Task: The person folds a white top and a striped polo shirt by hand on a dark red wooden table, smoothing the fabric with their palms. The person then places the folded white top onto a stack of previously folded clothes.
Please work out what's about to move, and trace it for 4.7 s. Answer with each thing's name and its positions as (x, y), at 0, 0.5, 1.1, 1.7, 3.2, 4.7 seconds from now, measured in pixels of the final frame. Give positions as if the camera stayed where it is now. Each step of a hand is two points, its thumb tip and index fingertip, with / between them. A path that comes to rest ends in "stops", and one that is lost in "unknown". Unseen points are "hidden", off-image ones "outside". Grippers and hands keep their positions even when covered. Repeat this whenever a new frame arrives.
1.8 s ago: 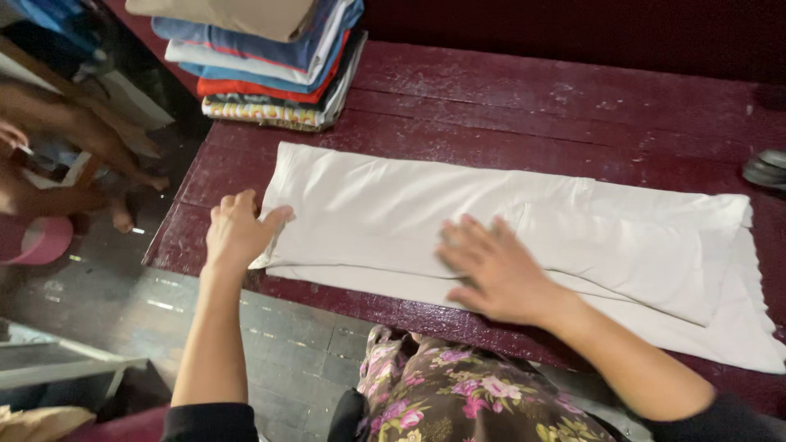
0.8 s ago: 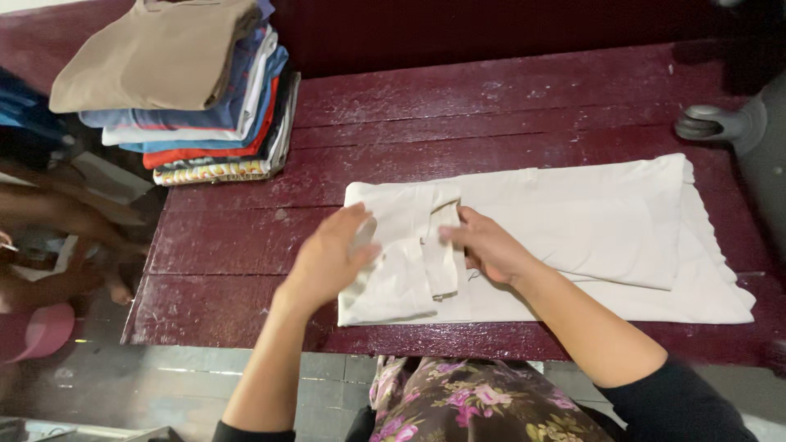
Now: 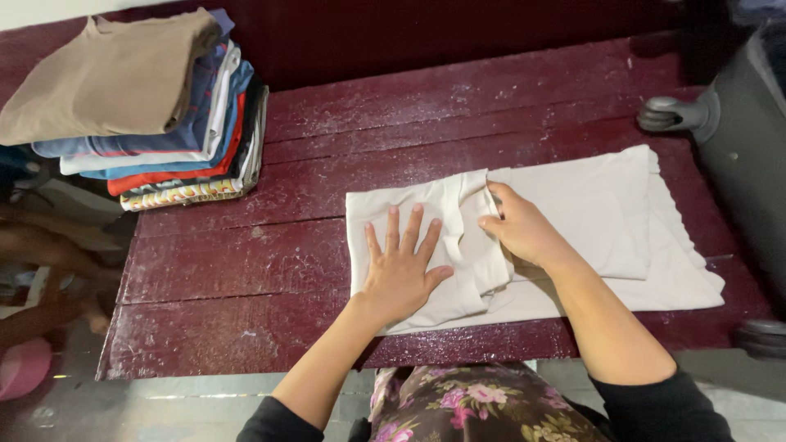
white top: (522, 239) (533, 244) (538, 240) (539, 237) (442, 216) (420, 214)
left hand: (451, 266)/(436, 217) (404, 231)/(400, 198) (385, 193)/(385, 186) (413, 189)/(415, 171) (458, 303)/(492, 265) (358, 221)/(345, 208)
right hand: (480, 220)/(489, 183) (492, 195)/(506, 172) (472, 259)/(471, 225) (493, 302)/(460, 279) (623, 253)/(586, 222) (437, 136)/(446, 97)

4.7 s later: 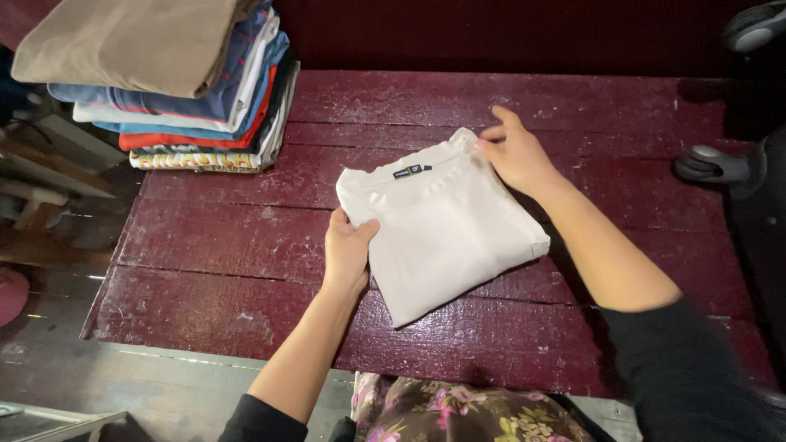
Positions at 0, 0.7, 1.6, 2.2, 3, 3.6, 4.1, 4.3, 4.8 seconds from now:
left hand: (375, 222)/(363, 205) (374, 196)/(341, 161) (418, 195)/(405, 159) (427, 204)/(419, 169) (453, 237)/(460, 196) (453, 239)/(457, 206) (444, 226)/(449, 189) (419, 203)/(410, 166) (424, 208)/(419, 171)
right hand: (474, 151)/(489, 112) (445, 260)/(437, 218) (442, 222)/(447, 184) (428, 241)/(430, 203) (437, 227)/(461, 172) (437, 226)/(459, 177) (433, 234)/(448, 182) (441, 220)/(466, 178) (436, 221)/(467, 179)

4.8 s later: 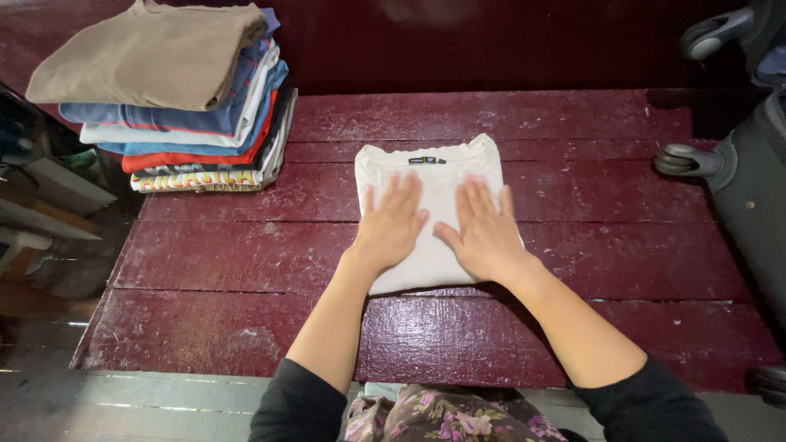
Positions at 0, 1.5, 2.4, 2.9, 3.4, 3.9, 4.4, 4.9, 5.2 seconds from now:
left hand: (423, 214)/(416, 181) (479, 227)/(484, 199) (459, 266)/(446, 223) (466, 266)/(454, 213) (479, 246)/(469, 200) (479, 237)/(454, 189) (432, 223)/(421, 190) (430, 224)/(419, 192) (429, 221)/(412, 188)
right hand: (436, 224)/(462, 185) (508, 205)/(504, 213) (448, 224)/(448, 188) (447, 222)/(449, 189) (449, 241)/(450, 191) (452, 238)/(455, 188) (421, 258)/(424, 205) (426, 262)/(425, 214) (456, 206)/(481, 164)

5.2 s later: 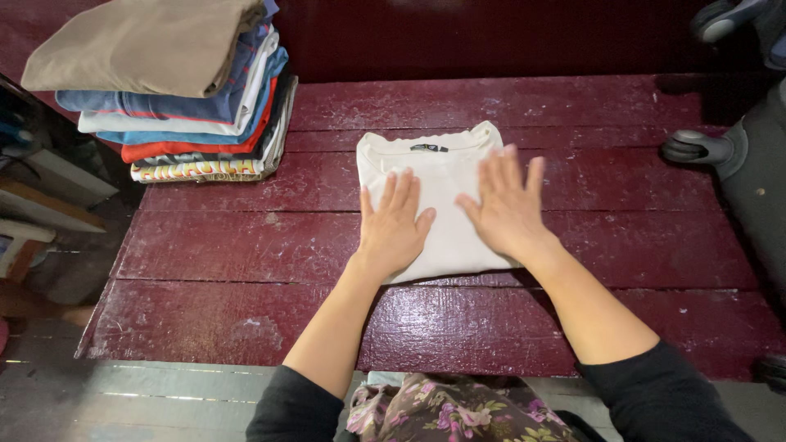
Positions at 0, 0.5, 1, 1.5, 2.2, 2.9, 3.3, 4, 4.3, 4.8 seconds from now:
left hand: (429, 211)/(411, 177) (424, 212)/(414, 178) (427, 216)/(423, 183) (431, 222)/(425, 186) (452, 195)/(440, 162) (445, 167)/(426, 130) (443, 214)/(415, 179) (405, 226)/(371, 190) (437, 233)/(425, 196) (458, 223)/(446, 186)
right hand: (457, 195)/(481, 151) (449, 202)/(469, 162) (443, 210)/(455, 171) (434, 227)/(443, 186) (461, 200)/(475, 160) (463, 198)/(479, 162) (446, 215)/(464, 175) (456, 212)/(465, 176) (434, 234)/(442, 192) (474, 204)/(466, 203)

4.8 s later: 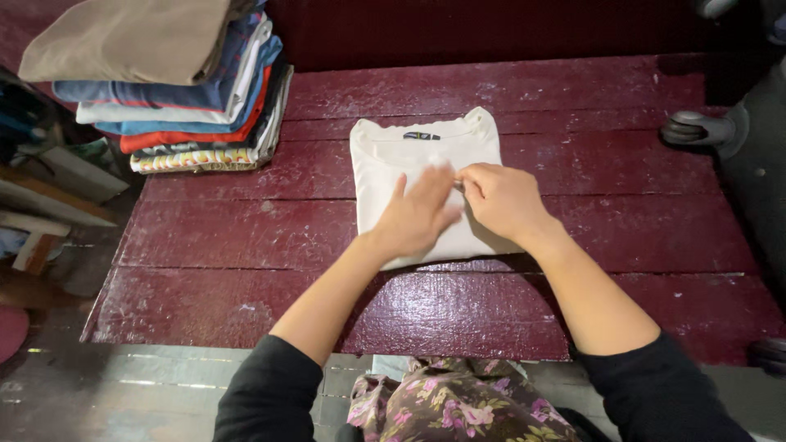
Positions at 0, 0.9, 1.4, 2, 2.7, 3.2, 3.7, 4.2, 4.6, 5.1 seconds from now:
white top: (432, 190) (432, 190) (432, 190) (432, 190) (432, 190) (432, 190) (432, 190) (432, 190) (432, 190) (465, 171)
left hand: (453, 203)/(442, 167) (462, 220)/(457, 184) (458, 220)/(457, 185) (462, 168)/(458, 142) (465, 167)/(459, 139) (443, 160)/(439, 131) (441, 163)/(419, 121) (448, 165)/(429, 126) (452, 172)/(434, 129) (442, 164)/(413, 113)
right hand: (469, 184)/(462, 184) (502, 172)/(508, 186) (500, 159)/(511, 165) (444, 214)/(444, 188) (487, 142)/(492, 111) (447, 183)/(452, 136) (447, 185)/(449, 143) (449, 183)/(451, 140) (451, 185)/(449, 144) (478, 164)/(481, 129)

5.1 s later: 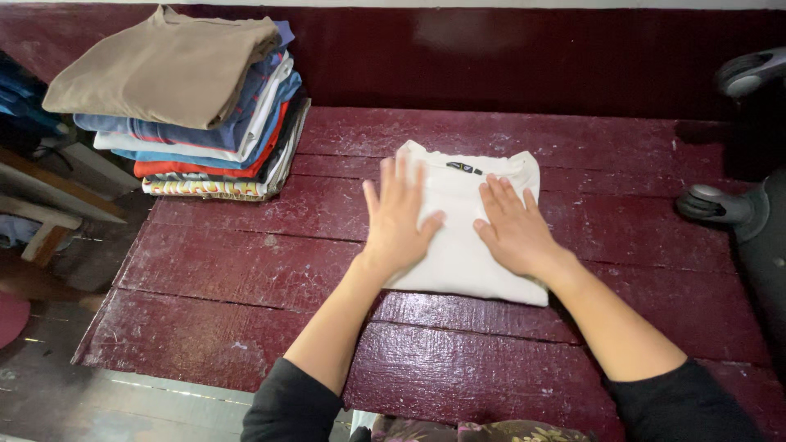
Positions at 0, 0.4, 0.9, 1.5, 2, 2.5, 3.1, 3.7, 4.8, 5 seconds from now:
left hand: (442, 220)/(417, 167) (432, 203)/(411, 168) (461, 231)/(451, 193) (477, 241)/(463, 193) (474, 244)/(466, 206) (449, 227)/(433, 186) (464, 241)/(461, 202) (482, 261)/(482, 218) (428, 217)/(418, 181) (458, 241)/(462, 205)
right hand: (479, 220)/(485, 184) (477, 217)/(492, 179) (468, 232)/(477, 194) (468, 230)/(477, 192) (481, 242)/(500, 202) (478, 251)/(496, 210) (479, 253)/(496, 212) (483, 248)/(498, 204) (485, 244)/(504, 204) (463, 259)/(474, 216)

